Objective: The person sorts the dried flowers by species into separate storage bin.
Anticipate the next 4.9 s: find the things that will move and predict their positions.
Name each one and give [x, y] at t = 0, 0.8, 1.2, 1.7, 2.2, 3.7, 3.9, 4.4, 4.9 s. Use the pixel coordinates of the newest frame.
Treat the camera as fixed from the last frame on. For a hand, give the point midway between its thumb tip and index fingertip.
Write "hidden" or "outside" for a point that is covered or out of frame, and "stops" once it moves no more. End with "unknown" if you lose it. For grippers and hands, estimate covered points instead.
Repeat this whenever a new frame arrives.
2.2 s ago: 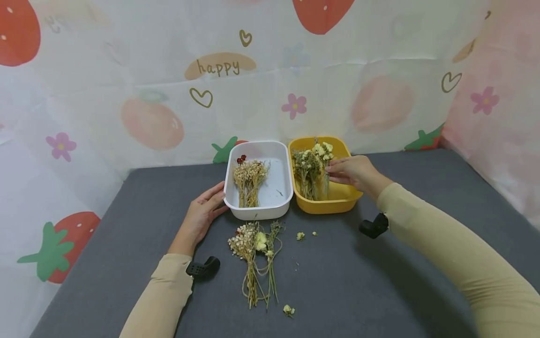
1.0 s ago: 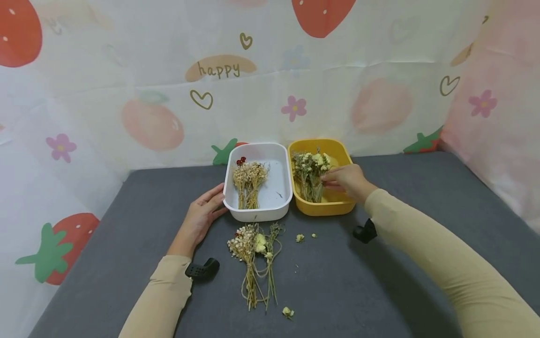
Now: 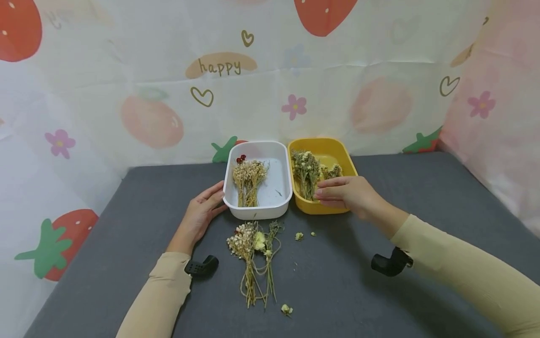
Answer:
green dried bunch with large yellow bloom: [267, 251] [267, 251] [267, 251] [267, 251] [268, 251] [288, 247] [292, 244] [299, 221] [321, 180]
right hand: [310, 186] [294, 225] [284, 240] [275, 250] [267, 253] [285, 247] [289, 244] [298, 223] [318, 185]

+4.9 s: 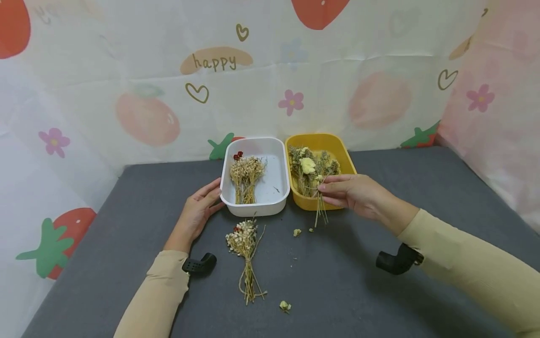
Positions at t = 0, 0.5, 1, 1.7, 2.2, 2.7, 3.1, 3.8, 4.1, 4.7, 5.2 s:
green dried bunch with large yellow bloom: [318, 177] [322, 162] [321, 161] [319, 165] [318, 166] [317, 169] stops
right hand: [316, 182] [321, 165] [318, 163] [314, 169] [315, 170] [302, 168] [281, 196] [261, 235] [254, 245] [242, 250] [242, 250]

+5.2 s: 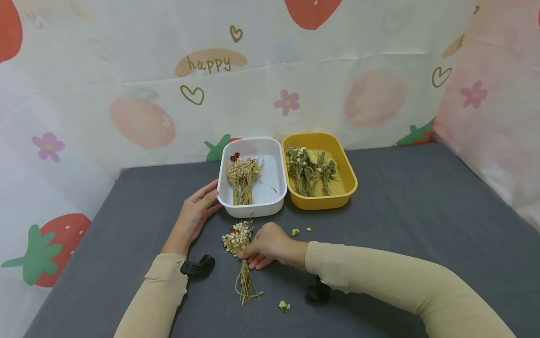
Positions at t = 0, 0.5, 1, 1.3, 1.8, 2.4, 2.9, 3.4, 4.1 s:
cream dried bunch with red flower: [242, 253] [243, 252] [247, 253] [256, 247] [272, 233] [296, 191] [311, 160] [307, 157] [288, 157]
right hand: [240, 251] [240, 249] [246, 249] [255, 242] [271, 228] [294, 190] [309, 159] [306, 154] [285, 157]

